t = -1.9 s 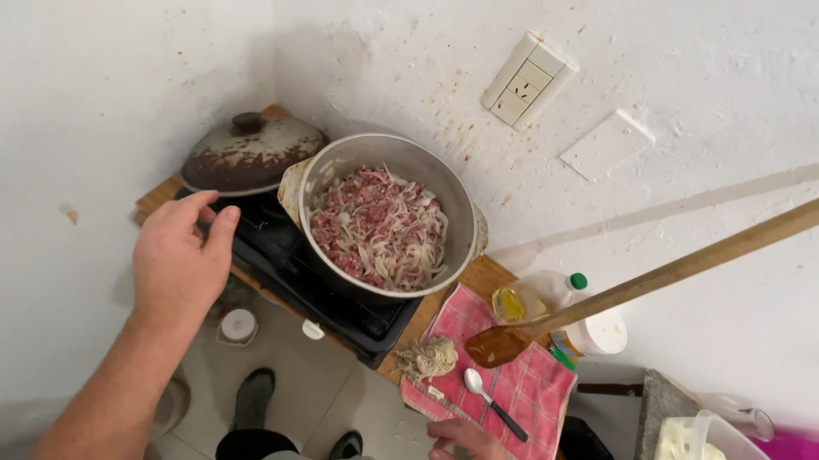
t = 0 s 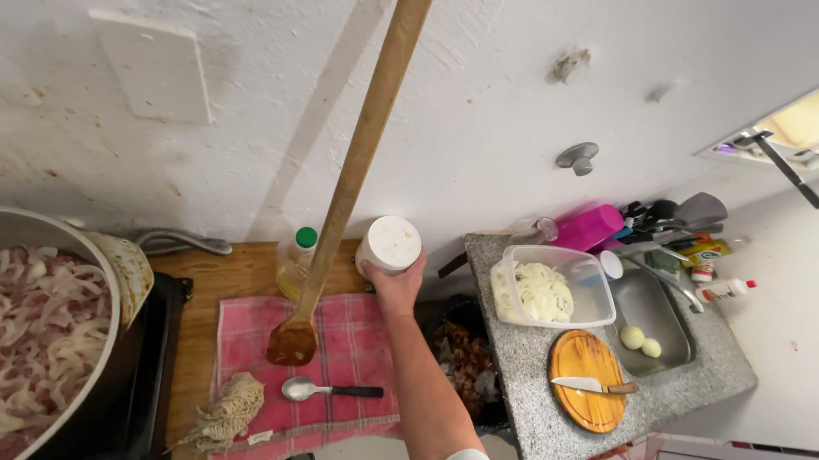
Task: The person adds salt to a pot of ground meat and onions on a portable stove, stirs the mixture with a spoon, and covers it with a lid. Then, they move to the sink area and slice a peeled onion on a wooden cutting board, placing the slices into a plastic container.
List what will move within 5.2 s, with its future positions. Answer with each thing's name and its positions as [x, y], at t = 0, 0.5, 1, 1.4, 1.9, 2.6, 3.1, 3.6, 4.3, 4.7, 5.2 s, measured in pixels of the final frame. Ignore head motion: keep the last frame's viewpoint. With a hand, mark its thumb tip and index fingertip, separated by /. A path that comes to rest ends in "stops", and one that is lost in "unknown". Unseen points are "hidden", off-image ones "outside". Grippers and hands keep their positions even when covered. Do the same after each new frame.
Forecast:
clear plastic salt jar with yellow and blue label: [380, 259] [358, 316] [314, 427] outside [44, 376] outside [5, 333] outside outside outside outside
white round jar lid: [393, 241] [419, 458] [272, 448] outside hidden hidden hidden hidden hidden hidden hidden
right hand: [361, 263]/[422, 240] outside/[385, 383] outside outside/[175, 406] [42, 435]/[131, 294] outside outside/[142, 244] outside outside/[87, 242] outside outside

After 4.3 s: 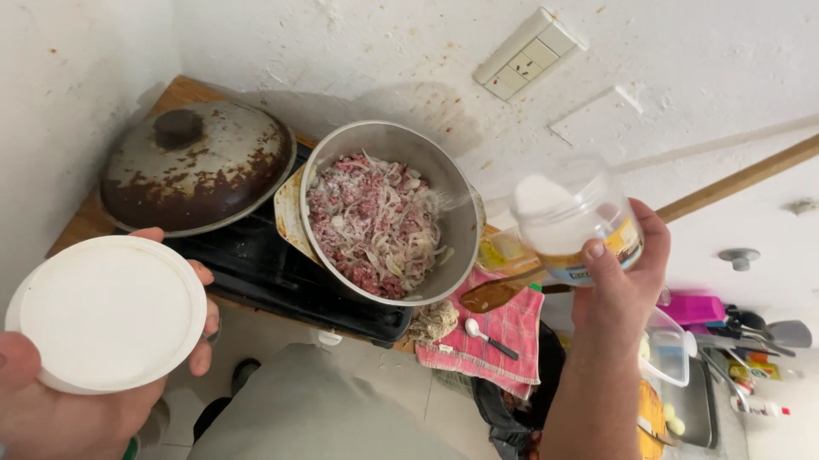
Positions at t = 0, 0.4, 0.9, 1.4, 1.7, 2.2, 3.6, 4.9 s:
clear plastic salt jar with yellow and blue label: [578, 222] [550, 256] [551, 194] [527, 242] [500, 183] [546, 252] [648, 389] [627, 325]
white round jar lid: [109, 313] [168, 321] [201, 359] [212, 394] [201, 418] [213, 349] [570, 385] [625, 311]
left hand: [20, 346]/[158, 239] [86, 348]/[198, 240] [111, 393]/[207, 269] [134, 425]/[216, 294] [119, 454]/[204, 312] [146, 371]/[222, 271] [570, 394]/[496, 307] [604, 328]/[603, 284]
right hand: [592, 247]/[631, 212] [573, 289]/[599, 228] [567, 213]/[599, 179] [540, 268]/[569, 202] [508, 200]/[544, 155] [550, 274]/[583, 232] [643, 412]/[598, 320] [617, 349]/[604, 327]

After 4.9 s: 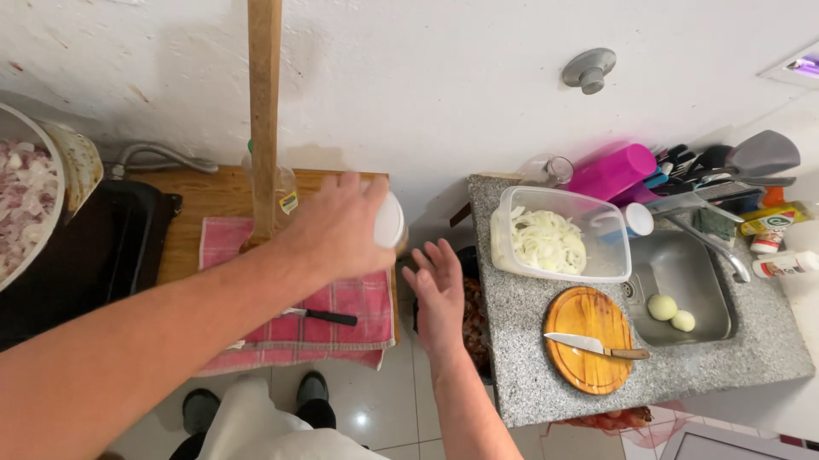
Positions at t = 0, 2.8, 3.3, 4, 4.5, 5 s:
clear plastic salt jar with yellow and blue label: [395, 238] hidden [371, 188] stops
white round jar lid: [384, 218] hidden [367, 169] stops
metal spoon with black handle: [314, 313] [314, 313] [314, 313] [314, 313] [317, 299] [179, 225]
right hand: [421, 273]/[436, 245] outside [475, 154]/[482, 134] [159, 262]/[173, 244] [333, 308]/[328, 298] [187, 238]/[188, 218]

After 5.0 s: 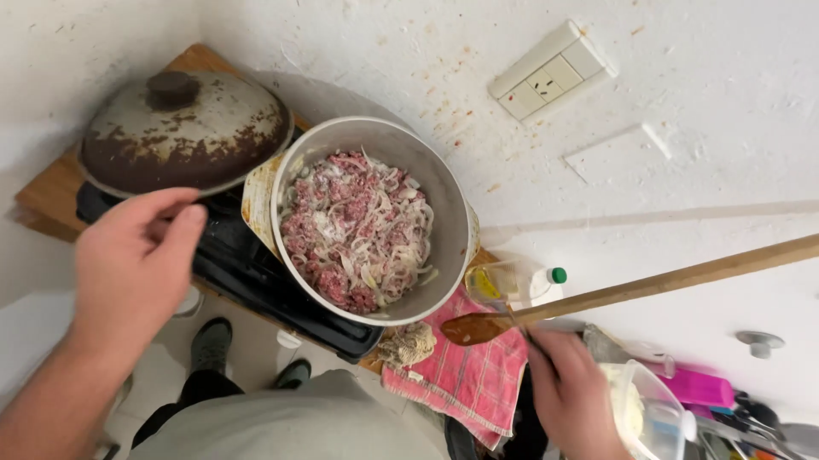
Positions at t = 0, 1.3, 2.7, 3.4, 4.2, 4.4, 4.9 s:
metal spoon with black handle: [527, 337] [362, 250] [358, 253] [365, 261] [412, 200] [358, 251] [433, 251]
left hand: [194, 211]/[196, 200] [243, 205]/[256, 193] [235, 213]/[264, 198] [232, 214]/[236, 174] [222, 202]/[232, 196] [229, 203]/[242, 193] [236, 218]/[251, 213]
right hand: [532, 351]/[529, 332] [375, 261]/[358, 249] [389, 258]/[356, 252] [380, 274]/[370, 258] [414, 213]/[416, 205] [366, 262]/[358, 254] [449, 248]/[449, 250]

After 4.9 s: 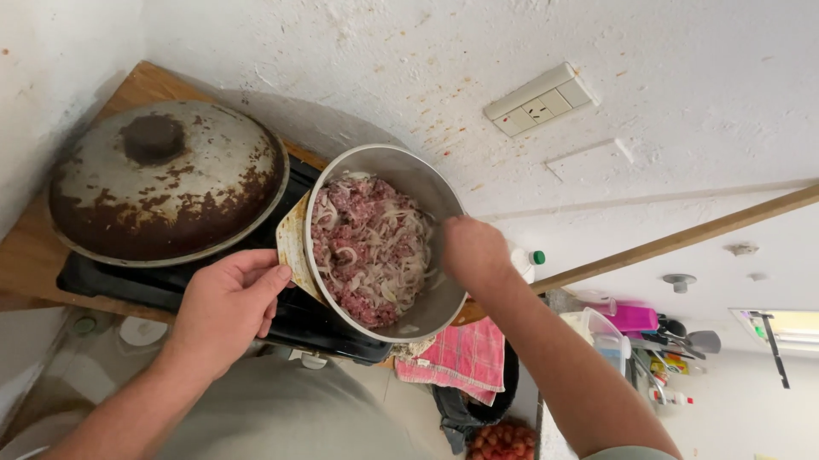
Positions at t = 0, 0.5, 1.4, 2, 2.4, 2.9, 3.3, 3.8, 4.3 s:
metal spoon with black handle: [436, 249] [434, 258] [394, 302] [420, 241] [436, 266] [460, 212] [401, 274] [411, 246] [426, 258]
left hand: [284, 270]/[291, 260] [292, 268]/[295, 255] [288, 247]/[284, 221] [237, 266]/[238, 241] [237, 304]/[233, 281] [264, 343]/[255, 318] [274, 367]/[259, 346] [261, 379]/[246, 357] [258, 352]/[246, 328]
right hand: [454, 247]/[454, 248] [450, 278]/[452, 275] [401, 291]/[416, 309] [440, 255]/[431, 266] [453, 262]/[444, 270] [465, 221]/[469, 222] [423, 274]/[406, 269] [437, 243]/[418, 246] [458, 253]/[438, 255]

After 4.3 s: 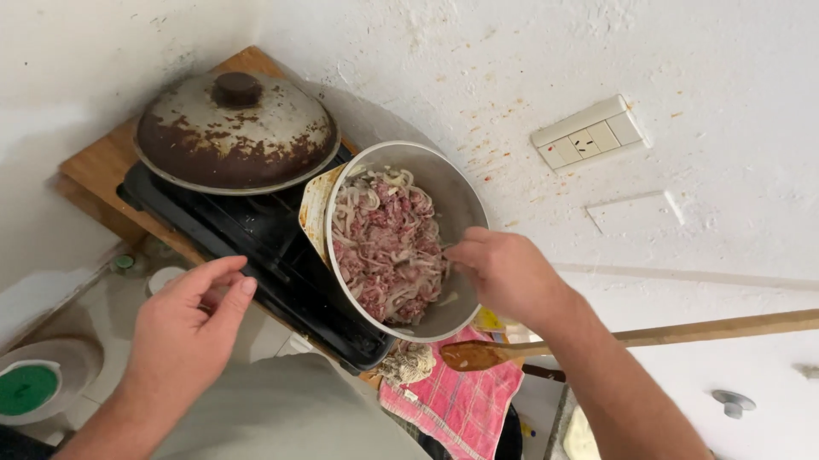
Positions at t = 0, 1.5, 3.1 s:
metal spoon with black handle: [438, 259] [449, 234] [483, 304]
stained metal pot lid with black knob: [237, 132] [237, 132] [373, 146]
left hand: [247, 287]/[245, 265] [242, 161]/[245, 143] [393, 84]/[354, 63]
right hand: [471, 263]/[450, 260] [472, 255]/[455, 234] [485, 334]/[490, 316]

